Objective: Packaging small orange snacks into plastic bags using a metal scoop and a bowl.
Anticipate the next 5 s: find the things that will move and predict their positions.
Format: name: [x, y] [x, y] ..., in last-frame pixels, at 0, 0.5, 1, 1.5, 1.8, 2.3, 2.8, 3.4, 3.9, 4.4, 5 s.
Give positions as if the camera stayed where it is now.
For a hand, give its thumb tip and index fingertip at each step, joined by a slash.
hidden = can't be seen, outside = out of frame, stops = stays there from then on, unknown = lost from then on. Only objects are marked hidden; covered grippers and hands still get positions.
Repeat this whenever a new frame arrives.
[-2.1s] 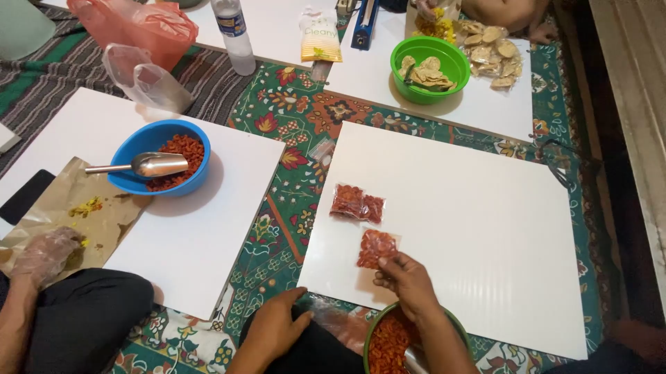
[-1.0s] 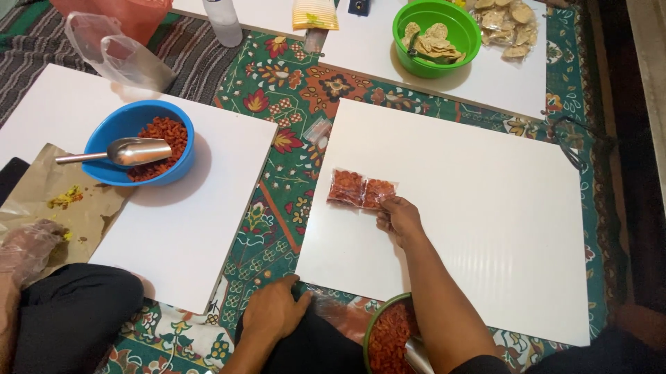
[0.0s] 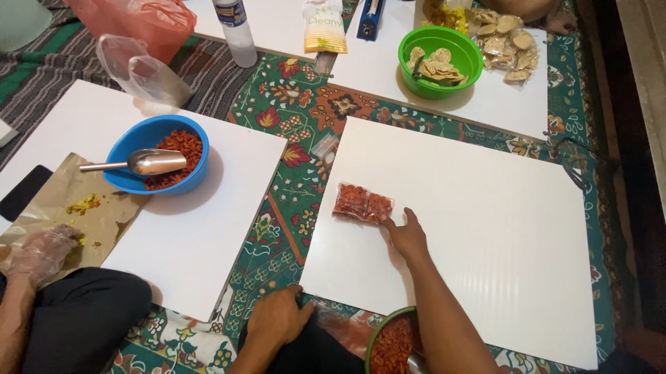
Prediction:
metal scoop: [432, 372] [432, 372] [432, 372] [432, 372] [432, 372] [432, 372] [432, 372] [432, 372] [439, 351] [444, 351] [452, 371]
left hand: [311, 305]/[295, 294] [309, 309]/[294, 292] [375, 348]/[352, 317] [391, 347]/[359, 302] [390, 343]/[352, 292] [384, 340]/[345, 291] [344, 320]/[344, 278] [333, 297]/[332, 296] [333, 302]/[330, 297] [330, 289]/[327, 290] [325, 299]/[321, 294]
right hand: [383, 218]/[407, 211] [445, 301]/[455, 278] [598, 332]/[625, 299] [577, 339]/[588, 313] [574, 337]/[584, 312] [569, 338]/[578, 314] [562, 345]/[573, 322] outside/[543, 362] outside outside [491, 345]/[479, 337]

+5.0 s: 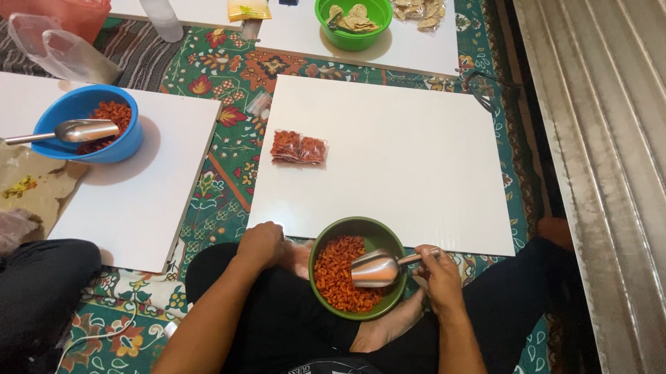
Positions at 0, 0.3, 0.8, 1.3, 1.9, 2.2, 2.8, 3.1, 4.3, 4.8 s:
clear plastic bag: hidden [298, 234] [300, 225] [333, 228] [339, 256] [333, 252] [338, 252] [338, 252] [344, 236] [376, 223]
left hand: [279, 244]/[275, 242] [280, 237]/[277, 234] [284, 221]/[283, 221] [311, 236]/[309, 234] [346, 254]/[351, 247] [336, 250]/[339, 246] [339, 254]/[345, 249] [337, 255]/[343, 249] [347, 226]/[343, 226] [375, 238]/[374, 230]
right hand: [425, 253]/[416, 250] [420, 253]/[416, 251] [459, 268]/[474, 263] [354, 256]/[347, 245] [363, 258]/[364, 275] [382, 254]/[367, 254] [369, 256]/[362, 255] [369, 255]/[362, 256] [361, 233]/[358, 229] [391, 219]/[395, 221]

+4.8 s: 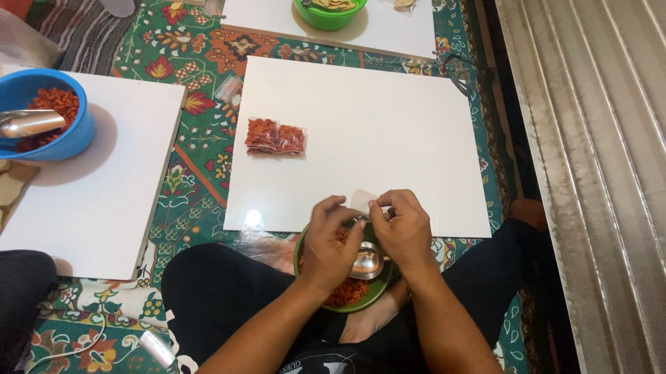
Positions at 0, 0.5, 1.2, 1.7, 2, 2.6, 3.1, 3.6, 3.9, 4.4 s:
metal scoop: [370, 260] [370, 260] [370, 260] [362, 254] [356, 253] [350, 252] [355, 233] [385, 272] stops
clear plastic bag: [360, 209] [360, 205] [294, 202] [278, 213] [281, 209] [284, 207] [286, 206] [294, 212] [282, 227] [290, 236]
left hand: [361, 224]/[359, 216] [354, 217]/[357, 211] [276, 224]/[278, 212] [267, 232]/[266, 219] [271, 230]/[270, 216] [273, 228]/[272, 215] [273, 229]/[272, 215] [278, 233]/[280, 218] [283, 245]/[283, 229] [301, 254]/[301, 237]
right hand: [375, 204]/[379, 206] [366, 215]/[370, 214] [424, 247]/[443, 238] [384, 251]/[387, 248] [360, 260]/[362, 250] [355, 258]/[358, 252] [359, 243]/[356, 234] [399, 275]/[400, 268] [409, 275]/[407, 270] [415, 272]/[411, 267]

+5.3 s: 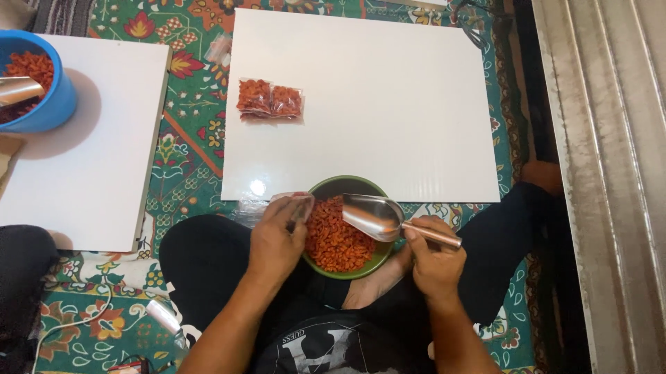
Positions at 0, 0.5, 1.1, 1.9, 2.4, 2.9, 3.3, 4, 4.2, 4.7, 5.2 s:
metal scoop: [384, 220] [376, 210] [377, 227] [379, 236] [386, 236] [339, 220] [340, 221] [362, 213] [345, 207] [382, 232] [376, 241]
clear plastic bag: [295, 203] [256, 198] [259, 197] [260, 197] [273, 208] [286, 211] [288, 212] [286, 217] [284, 215] [275, 214] [272, 213]
left hand: [303, 221]/[301, 199] [260, 215]/[256, 193] [266, 213]/[264, 193] [268, 216]/[264, 194] [274, 226]/[277, 204] [291, 226]/[291, 204] [293, 221]/[291, 205] [286, 228]/[284, 203] [287, 227]/[283, 202] [271, 228]/[266, 206] [269, 225]/[263, 207]
right hand: [405, 226]/[415, 220] [383, 223]/[386, 211] [389, 237]/[391, 226] [407, 236]/[403, 232] [419, 234]/[411, 232] [367, 226]/[373, 214] [365, 235]/[374, 221] [368, 226]/[370, 216] [352, 220]/[346, 212] [401, 240]/[403, 230] [404, 239]/[401, 235]

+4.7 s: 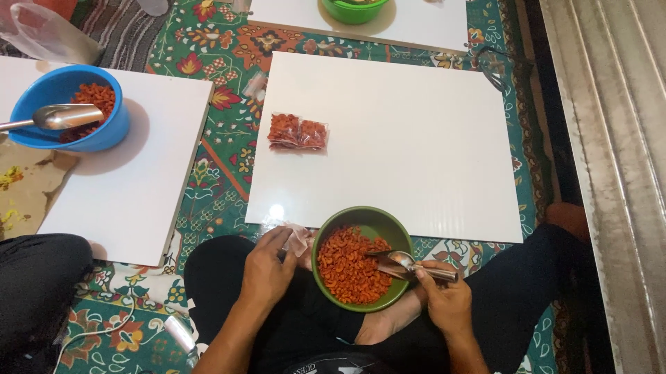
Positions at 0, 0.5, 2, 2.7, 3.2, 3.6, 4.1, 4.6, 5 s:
metal scoop: [401, 266] [394, 274] [398, 274] [397, 270] [398, 264] [398, 253] [379, 251] [376, 253] [396, 239]
clear plastic bag: [297, 240] [294, 239] [291, 234] [292, 238] [302, 242] [318, 247] [321, 243] [321, 241] [313, 240]
left hand: [292, 253]/[289, 232] [290, 250]/[286, 232] [287, 252]/[286, 226] [286, 248]/[287, 228] [298, 256]/[299, 234] [312, 259]/[315, 233] [325, 253]/[326, 232] [326, 251]/[325, 230] [305, 254]/[311, 229]
right hand: [420, 276]/[423, 265] [424, 275]/[420, 269] [419, 275]/[421, 270] [433, 269]/[424, 270] [441, 261]/[432, 261] [448, 250]/[441, 245] [415, 256]/[425, 249] [400, 265]/[417, 255] [414, 242]/[422, 234]

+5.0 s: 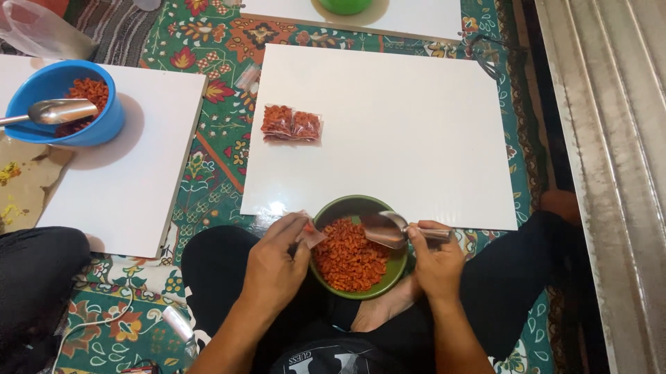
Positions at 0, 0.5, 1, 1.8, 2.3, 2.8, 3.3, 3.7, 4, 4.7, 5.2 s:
metal scoop: [393, 231] [392, 247] [399, 249] stops
clear plastic bag: [309, 232] [311, 247] [342, 265] [375, 258] [376, 264] [374, 264] [379, 272] [386, 274] [389, 287] [391, 292] [388, 283]
left hand: [301, 245]/[307, 220] [309, 255]/[309, 230] [332, 276]/[344, 247] [135, 245]/[94, 222] [142, 225]/[81, 219] [326, 269]/[312, 237] [353, 286]/[359, 278] [350, 282]/[362, 275] [349, 289]/[360, 282] [350, 295]/[360, 289] [349, 289]/[356, 286]
right hand: [412, 234]/[420, 225] [414, 244]/[418, 238] [376, 277]/[403, 229] [373, 263]/[374, 260] [372, 271]/[370, 265] [374, 270]/[370, 269] [375, 282]/[371, 276] [537, 294]/[534, 283] [590, 334]/[582, 317] [589, 329]/[581, 315] [601, 347]/[593, 323]

